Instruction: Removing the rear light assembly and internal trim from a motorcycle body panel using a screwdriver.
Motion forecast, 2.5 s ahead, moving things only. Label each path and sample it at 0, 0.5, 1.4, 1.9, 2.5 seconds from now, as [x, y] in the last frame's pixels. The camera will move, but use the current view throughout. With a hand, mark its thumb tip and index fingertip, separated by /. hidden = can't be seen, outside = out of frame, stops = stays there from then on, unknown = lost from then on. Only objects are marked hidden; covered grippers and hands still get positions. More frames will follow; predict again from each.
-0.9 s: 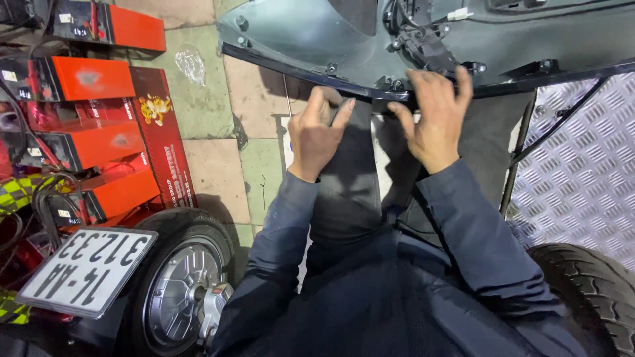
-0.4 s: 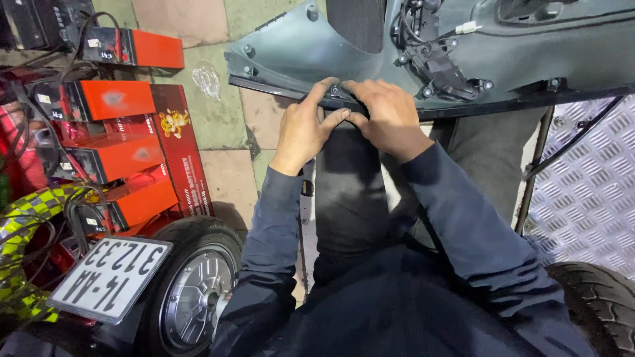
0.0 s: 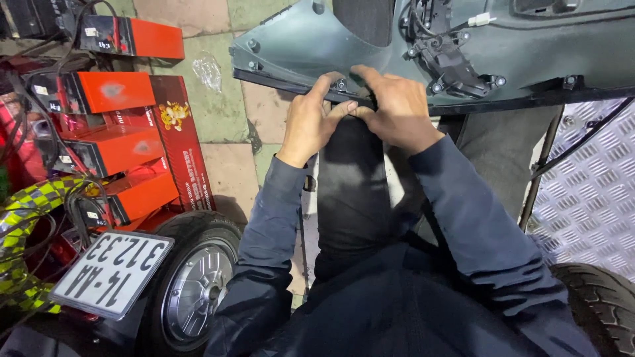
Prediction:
grey-green motorcycle body panel: [476, 39] [477, 39] [478, 49] [481, 51] [486, 47]
left hand: [354, 107]/[342, 79] [300, 89]/[280, 101] [304, 94]/[270, 83] [358, 115]/[335, 108] [406, 135]/[412, 115]
right hand: [352, 112]/[354, 69] [337, 106]/[341, 77] [343, 135]/[346, 109] [431, 144]/[451, 105] [424, 132]/[429, 110]

